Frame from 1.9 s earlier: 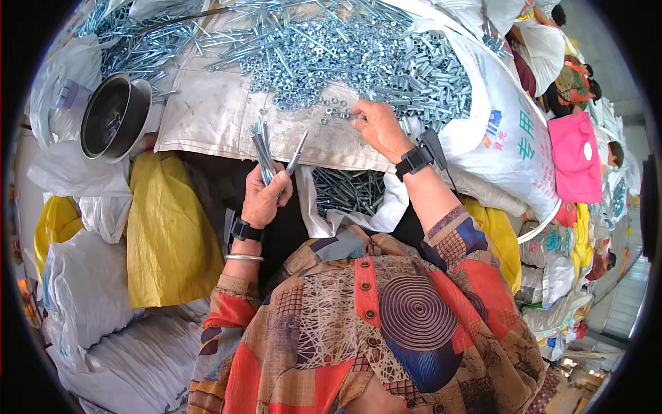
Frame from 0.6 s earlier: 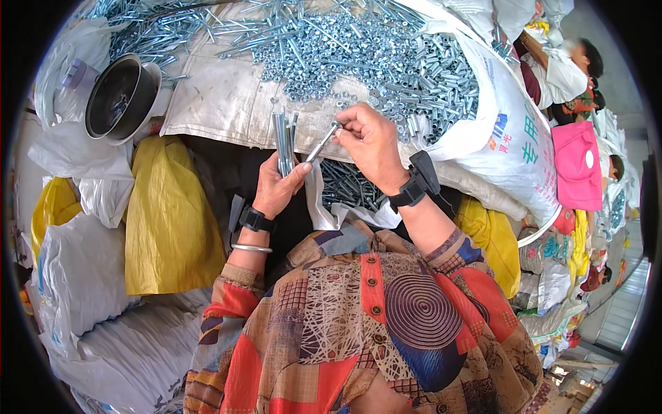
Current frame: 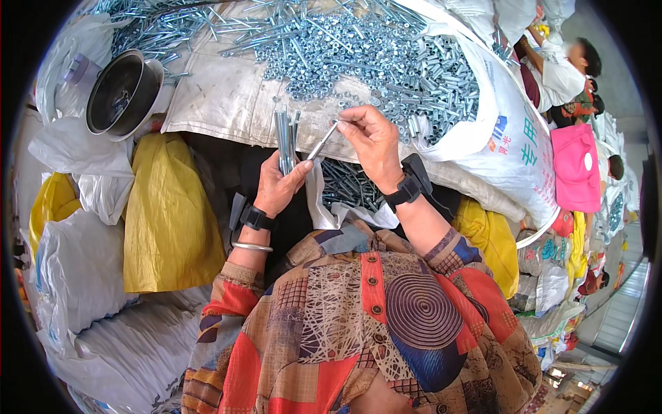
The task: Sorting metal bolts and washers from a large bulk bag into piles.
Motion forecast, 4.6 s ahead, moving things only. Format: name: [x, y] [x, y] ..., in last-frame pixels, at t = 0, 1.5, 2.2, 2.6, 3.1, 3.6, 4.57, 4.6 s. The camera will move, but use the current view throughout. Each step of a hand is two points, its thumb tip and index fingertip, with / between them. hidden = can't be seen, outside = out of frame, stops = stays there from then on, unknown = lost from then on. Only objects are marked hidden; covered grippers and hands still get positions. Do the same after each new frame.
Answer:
bunch of long steel bolts: [286, 139] [284, 139] [305, 155] [301, 133] [306, 98] [377, 93] [385, 96] [384, 96]
long steel bolt: [322, 143] [322, 143] [336, 159] [343, 154] [370, 119] hidden hidden hidden
left hand: [309, 163]/[299, 166] [310, 163]/[297, 169] [323, 172]/[317, 164] [321, 151]/[315, 159] [325, 117]/[316, 123] [374, 119]/[366, 109] [373, 117]/[364, 101] [374, 117]/[364, 101]
right hand: [343, 126]/[342, 119] [345, 122]/[340, 114] [355, 144]/[351, 149] [344, 155]/[338, 153] [373, 118]/[368, 116] [365, 122]/[361, 117] [389, 111]/[377, 104] [390, 110]/[377, 103]

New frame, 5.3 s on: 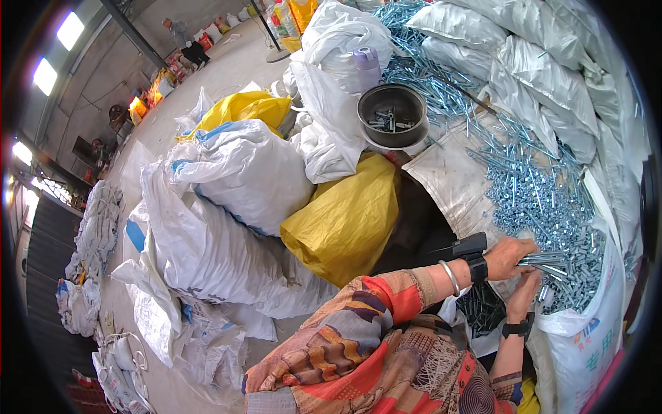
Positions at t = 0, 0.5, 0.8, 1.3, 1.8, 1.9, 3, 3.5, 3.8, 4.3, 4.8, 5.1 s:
bunch of long steel bolts: [542, 260] [544, 261] [542, 267] [521, 232] [508, 255] [505, 254] [490, 270] [487, 271] [487, 272] [476, 241] [479, 248] [479, 248]
long steel bolt: hidden hidden hidden [494, 285] [486, 298] hidden hidden hidden hidden hidden hidden hidden
long steel bolt: hidden hidden hidden hidden hidden hidden [505, 292] [500, 298] [495, 299] [492, 263] [494, 272] [496, 271]
left hand: [529, 270]/[530, 255] [530, 269]/[531, 254] [526, 274]/[530, 261] [519, 261]/[512, 254] [505, 279]/[493, 275] [503, 277]/[490, 273] [490, 293]/[478, 291] [486, 296]/[477, 290] [484, 295]/[476, 288] [479, 263]/[472, 262] [481, 270]/[470, 267] [482, 272]/[473, 266]
right hand: [541, 271]/[529, 264] [540, 269]/[529, 263] [531, 275]/[528, 266] [498, 284]/[493, 284] [493, 302]/[495, 299] [514, 300]/[518, 297] [531, 300]/[528, 297] [532, 301]/[527, 301] [515, 299]/[512, 299] [531, 272]/[532, 275] [521, 266]/[523, 263] [519, 268]/[522, 262]

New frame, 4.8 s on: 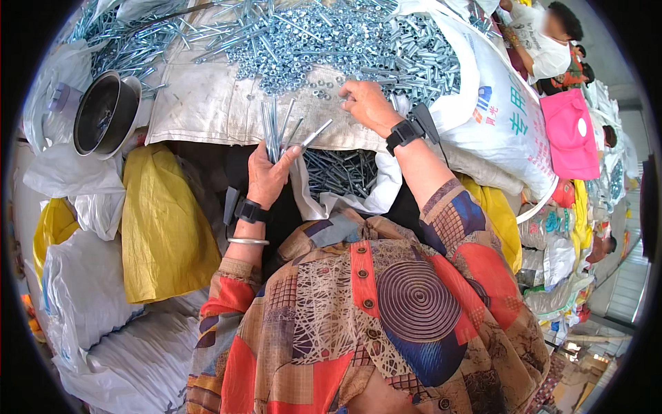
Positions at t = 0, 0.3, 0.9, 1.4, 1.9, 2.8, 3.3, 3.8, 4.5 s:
bunch of long steel bolts: [276, 130] [276, 130] [277, 131] [270, 129] [269, 130] [271, 131] [277, 131] [293, 128] [312, 75]
left hand: [298, 147]/[286, 153] [300, 148]/[288, 150] [301, 146]/[290, 150] [296, 145]/[286, 150] [295, 145]/[286, 152] [296, 146]/[286, 150] [300, 149]/[290, 151] [314, 146]/[307, 152] [334, 98]/[328, 89]
right hand: [344, 103]/[343, 97] [342, 106]/[341, 98] [333, 124]/[331, 112] [352, 79]/[347, 75] [348, 79]/[345, 77] [326, 113]/[322, 106] [328, 124]/[322, 125] [326, 137]/[322, 138] [323, 114]/[330, 106]

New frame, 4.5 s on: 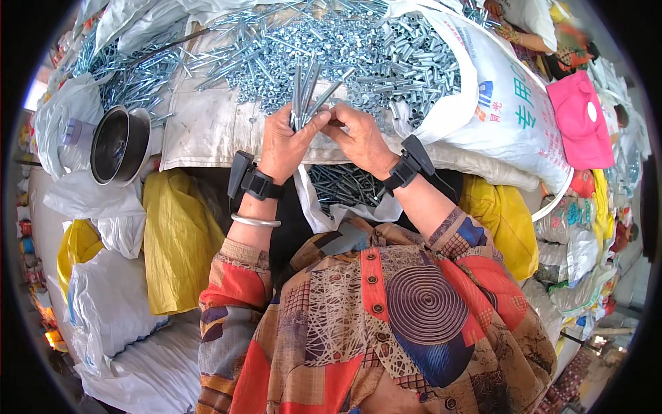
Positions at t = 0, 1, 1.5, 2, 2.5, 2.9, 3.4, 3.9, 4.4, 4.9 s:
bunch of long steel bolts: [305, 95] [322, 97] [315, 94] [323, 96] [328, 94] [324, 96] [323, 98] [323, 99] [306, 106] [302, 129]
left hand: [328, 115]/[323, 107] [329, 116]/[315, 105] [323, 111]/[308, 107] [328, 112]/[313, 105] [327, 114]/[313, 107] [327, 116]/[312, 109] [326, 117]/[312, 112] [327, 119]/[309, 110] [325, 127]/[313, 128] [320, 147]/[311, 149]
right hand: [323, 130]/[329, 122] [344, 113]/[329, 101] [325, 135]/[329, 121] [323, 136]/[327, 124] [347, 114]/[345, 97] [346, 110]/[333, 99] [348, 111]/[336, 95] [323, 138]/[328, 131] [334, 158]/[346, 154] [392, 110]/[400, 105]

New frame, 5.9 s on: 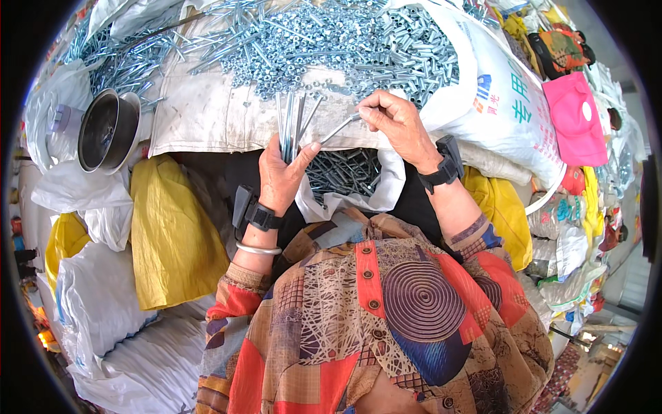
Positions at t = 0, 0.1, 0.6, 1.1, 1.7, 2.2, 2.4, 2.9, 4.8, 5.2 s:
bunch of long steel bolts: [291, 126] [291, 127] [291, 133] [266, 130] [269, 129] [265, 129] [266, 128] [275, 126] [287, 118] [284, 131]
long steel bolt: [336, 130] [335, 133] [324, 145] [302, 130] [305, 131] [302, 129] [303, 128] [308, 125] [316, 121] [322, 132]
left hand: [316, 144]/[302, 141] [314, 145]/[300, 142] [308, 150]/[286, 153] [284, 141]/[278, 145] [286, 144]/[279, 143] [284, 142]/[280, 142] [288, 142]/[281, 143] [296, 143]/[284, 143] [297, 143]/[284, 135] [305, 144]/[302, 145]
right hand: [362, 112]/[360, 114] [359, 115]/[357, 117] [340, 127]/[342, 131] [334, 94]/[332, 87] [338, 93]/[342, 85] [327, 97]/[327, 92] [329, 99]/[328, 94] [326, 111]/[323, 104] [324, 107]/[316, 101] [335, 108]/[330, 103]

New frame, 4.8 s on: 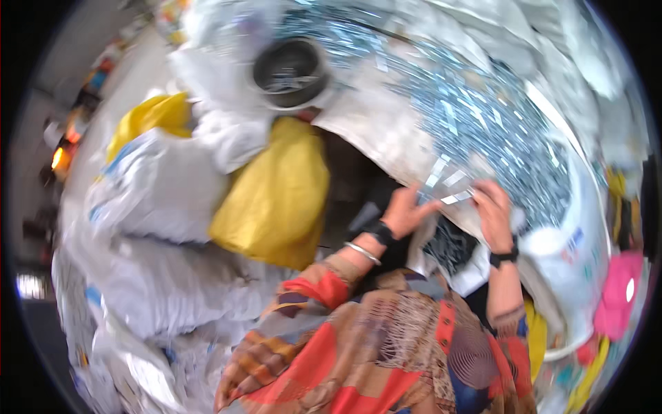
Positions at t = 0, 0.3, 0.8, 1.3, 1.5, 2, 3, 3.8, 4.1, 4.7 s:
bunch of long steel bolts: [437, 179] [431, 189] [445, 197] [446, 187] [439, 168] [499, 175] [482, 159] [487, 166] stops
long steel bolt: [457, 197] [457, 208] [469, 216] [471, 209] [484, 197] hidden hidden hidden hidden hidden
left hand: [433, 204]/[425, 190] [442, 209]/[436, 207] [452, 218]/[441, 211] [454, 201]/[450, 207] [448, 180]/[445, 185] [493, 195]/[486, 184] [483, 180]/[476, 166] stops
right hand: [470, 191]/[467, 182] [476, 196]/[473, 190] [475, 213]/[474, 211] [465, 217]/[461, 212] [485, 200]/[481, 193] [479, 194]/[478, 190] [494, 192]/[493, 175] [498, 188]/[486, 172] [501, 190]/[489, 170] [462, 196]/[467, 191]

